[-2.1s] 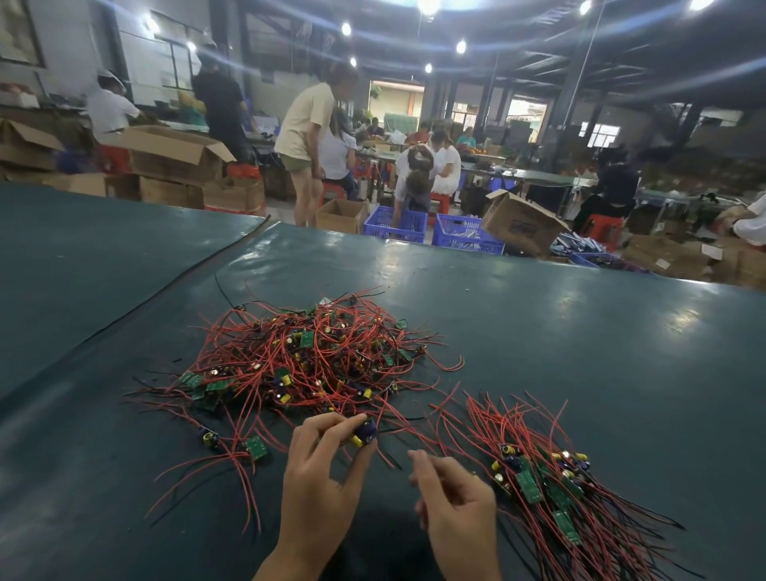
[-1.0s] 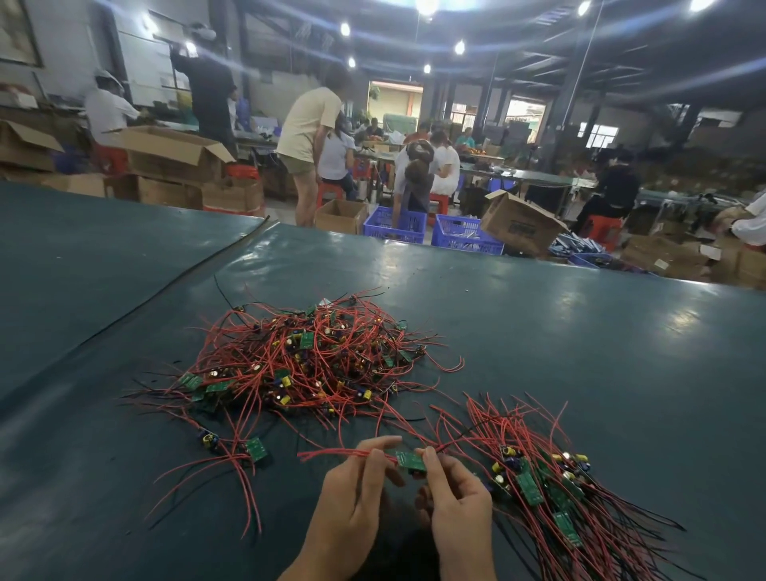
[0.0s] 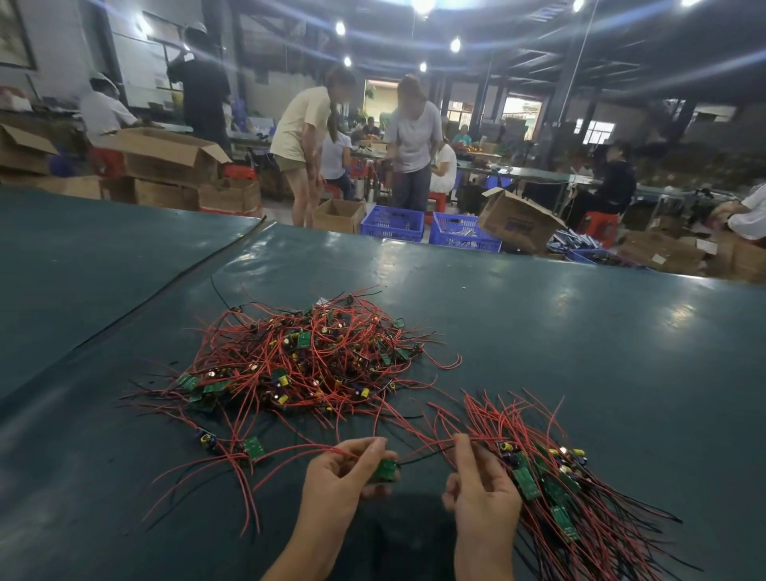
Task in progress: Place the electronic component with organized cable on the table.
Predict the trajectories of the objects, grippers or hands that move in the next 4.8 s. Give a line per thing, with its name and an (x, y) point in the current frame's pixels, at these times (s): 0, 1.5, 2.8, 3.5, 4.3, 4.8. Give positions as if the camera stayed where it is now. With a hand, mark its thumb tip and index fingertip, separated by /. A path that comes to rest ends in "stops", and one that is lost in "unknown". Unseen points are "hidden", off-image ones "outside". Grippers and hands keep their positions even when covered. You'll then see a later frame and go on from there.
green circuit board with red and black wires: (383, 471) (363, 450) (397, 465) (395, 460) (454, 464) (483, 472)
left hand: (384, 450)/(387, 448) (360, 418)/(374, 466) (395, 455)/(401, 486) (391, 454)/(389, 487) (358, 428)/(377, 457) (361, 431)/(380, 460)
right hand: (454, 438)/(446, 446) (444, 440)/(403, 447) (473, 437)/(454, 442) (489, 433)/(462, 441) (456, 438)/(442, 472) (484, 443)/(498, 475)

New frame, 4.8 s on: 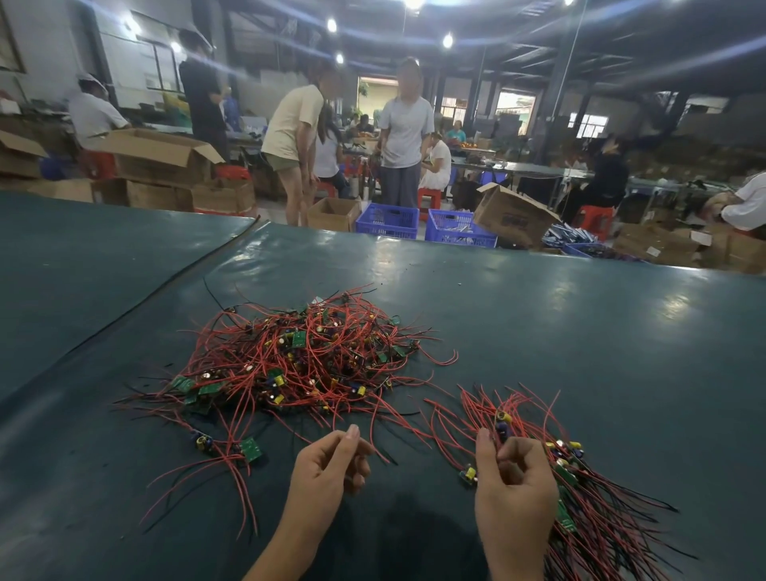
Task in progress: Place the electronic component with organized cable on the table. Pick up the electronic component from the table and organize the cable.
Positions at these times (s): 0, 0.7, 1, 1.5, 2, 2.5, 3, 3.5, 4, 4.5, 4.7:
green circuit board with red and black wires: (250, 449) hidden hidden hidden (403, 479) (465, 463) (438, 470) (401, 498) (403, 478) (395, 487) (393, 487)
circuit board with capacitors and red and black wires: (203, 443) (203, 443) (203, 443) (288, 462) (295, 468) (300, 473) (305, 477) stops
left hand: (357, 429)/(377, 458) (318, 431)/(316, 416) (301, 441)/(303, 419) (377, 449)/(384, 433) (364, 469)/(388, 443) (353, 455)/(365, 443) (414, 464)/(422, 457) (379, 449)/(380, 460) (412, 458)/(416, 476) (411, 474)/(413, 484) (404, 469)/(403, 481)
right hand: (480, 438)/(495, 469) (420, 455)/(451, 493) (414, 455)/(445, 493) (405, 446)/(398, 478) (382, 468)/(379, 461) (442, 439)/(442, 439) (423, 452)/(412, 438) (399, 461)/(395, 472) (407, 458)/(398, 466) (423, 451)/(424, 471) (487, 434)/(488, 440)

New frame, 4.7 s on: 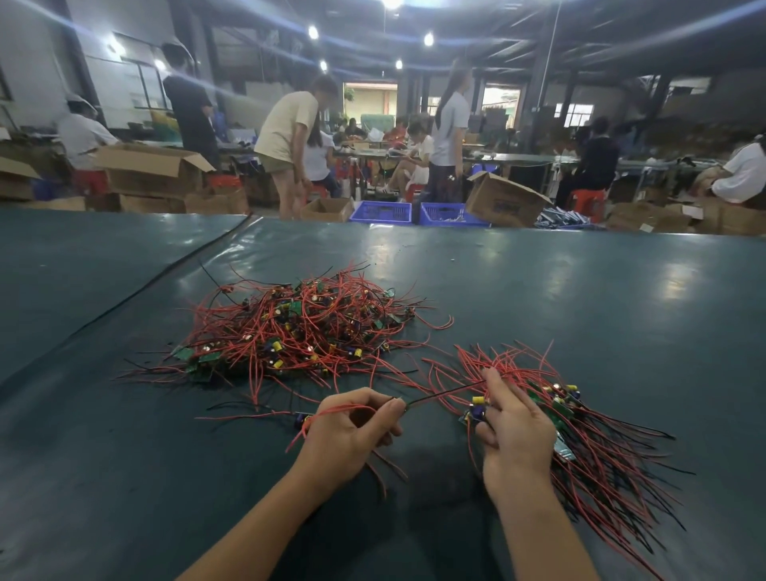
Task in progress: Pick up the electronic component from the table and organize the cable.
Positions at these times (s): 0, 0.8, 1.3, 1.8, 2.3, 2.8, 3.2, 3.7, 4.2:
green circuit board with red and black wires: (389, 412) (341, 371) (388, 409) (396, 406) (391, 399) (394, 416) (387, 413) (380, 405) (434, 399)
left hand: (401, 402)/(401, 416) (337, 360)/(356, 378) (389, 378)/(389, 440) (389, 377)/(402, 433) (398, 389)/(411, 419) (411, 417)/(387, 459) (409, 415)/(407, 449) (403, 414)/(382, 448) (379, 405)/(393, 409)
right hand: (481, 372)/(483, 377) (444, 368)/(418, 378) (391, 396)/(375, 430) (396, 391)/(383, 408) (396, 394)/(380, 398) (464, 373)/(453, 375) (396, 390)/(378, 410) (451, 368)/(431, 391) (465, 380)/(460, 429)

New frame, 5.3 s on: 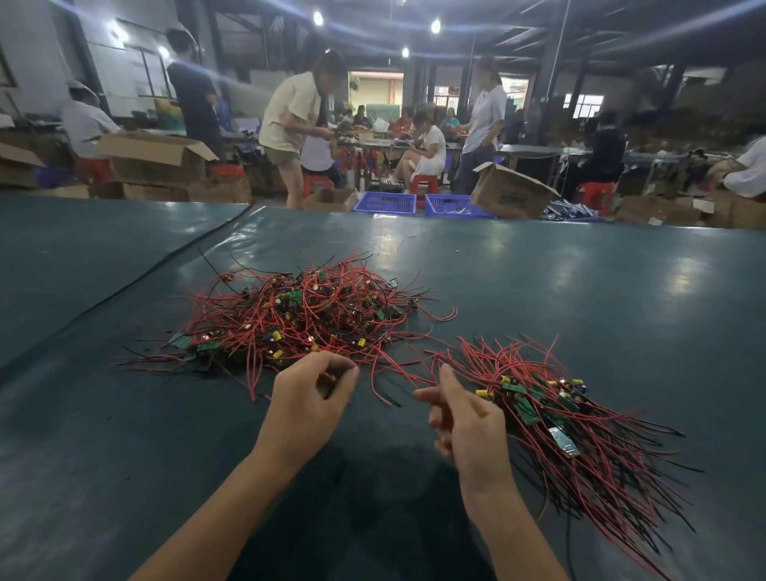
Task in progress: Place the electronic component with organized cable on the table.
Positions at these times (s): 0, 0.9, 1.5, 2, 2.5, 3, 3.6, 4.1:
circuit board with capacitors and red and black wires: (327, 381) (416, 399) (402, 384) (380, 387) (389, 389) (392, 393) (344, 361) (399, 392)
left hand: (353, 371)/(355, 373) (414, 396)/(411, 443) (396, 383)/(392, 367) (397, 376)/(411, 409) (392, 372)/(410, 415) (396, 374)/(408, 419) (345, 343)/(357, 374) (392, 379)/(404, 410)
right hand: (440, 367)/(412, 400) (443, 390)/(420, 390) (436, 370)/(411, 380) (420, 375)/(399, 403) (502, 363)/(476, 369) (472, 366)/(447, 373) (504, 357)/(428, 376) (406, 381)/(398, 398)

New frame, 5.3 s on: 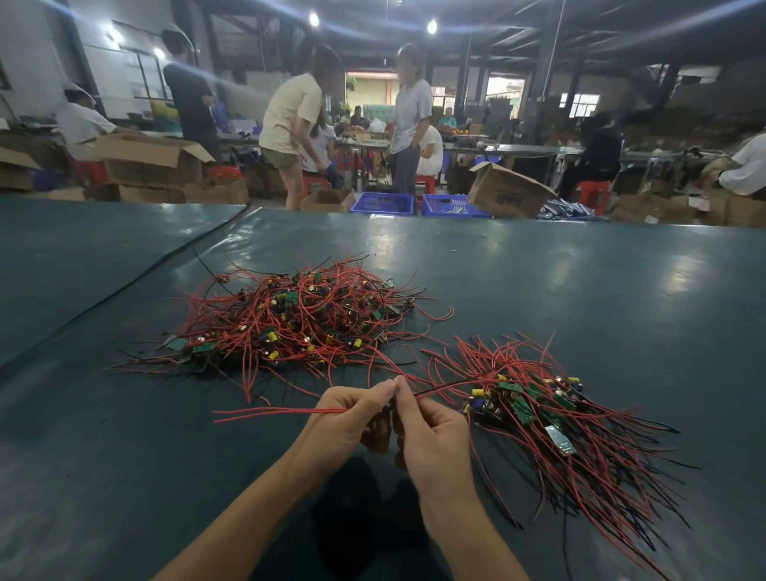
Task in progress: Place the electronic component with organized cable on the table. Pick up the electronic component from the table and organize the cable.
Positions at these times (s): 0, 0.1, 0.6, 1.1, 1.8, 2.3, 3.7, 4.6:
circuit board with capacitors and red and black wires: (393, 401) (394, 406) (378, 405) (495, 387) hidden hidden hidden hidden
circuit board with blue and yellow parts and wires: hidden hidden hidden hidden hidden (482, 400) (396, 389) (364, 394)
left hand: (395, 382)/(403, 430) (400, 380)/(400, 436) (389, 373)/(377, 439) (354, 377)/(355, 378) (355, 384)/(362, 382) (394, 438)/(395, 440) (398, 391)/(402, 404) (389, 385)/(376, 431)
right hand: (390, 375)/(370, 403) (410, 370)/(387, 386) (419, 366)/(402, 412) (512, 368)/(478, 400) (491, 364)/(451, 375) (438, 390)/(417, 369) (418, 369)/(402, 371) (480, 351)/(456, 366)

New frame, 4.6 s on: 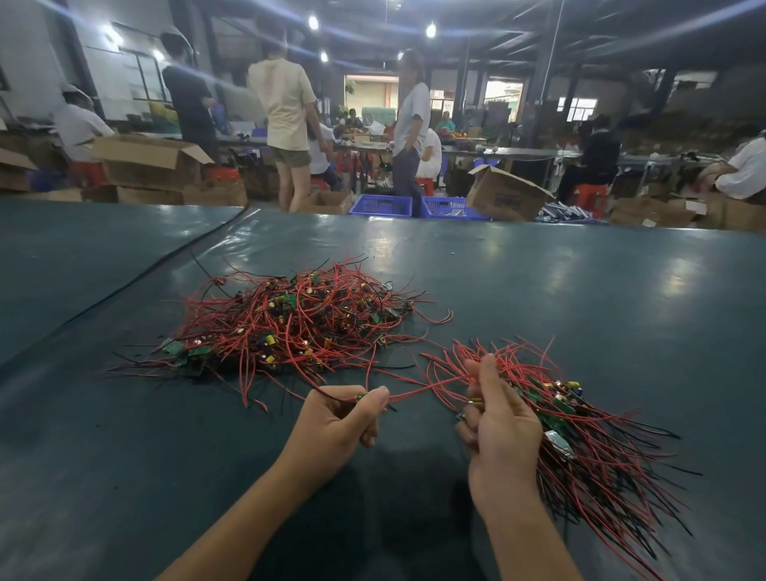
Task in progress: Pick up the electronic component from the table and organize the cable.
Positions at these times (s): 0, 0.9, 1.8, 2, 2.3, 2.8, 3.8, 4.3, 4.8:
circuit board with blue and yellow parts and wires: (363, 399) (338, 369) (387, 395) (394, 402) (390, 399) (397, 403) (414, 397) (497, 392) hidden
circuit board with yellow part and red wires: (268, 359) (268, 359) (268, 359) (268, 359) (268, 359) (268, 359) (268, 359) (284, 352) (300, 346)
left hand: (387, 389)/(375, 436) (336, 351)/(362, 377) (385, 371)/(410, 421) (395, 385)/(402, 417) (387, 382)/(392, 418) (396, 388)/(401, 417) (374, 369)/(382, 421) (286, 383)/(269, 350) (305, 352)/(300, 329)
right hand: (480, 355)/(456, 371) (480, 367)/(409, 364) (398, 385)/(384, 403) (400, 384)/(389, 399) (461, 367)/(458, 379) (404, 379)/(386, 386) (430, 372)/(413, 437) (513, 369)/(495, 376) (485, 367)/(459, 370)

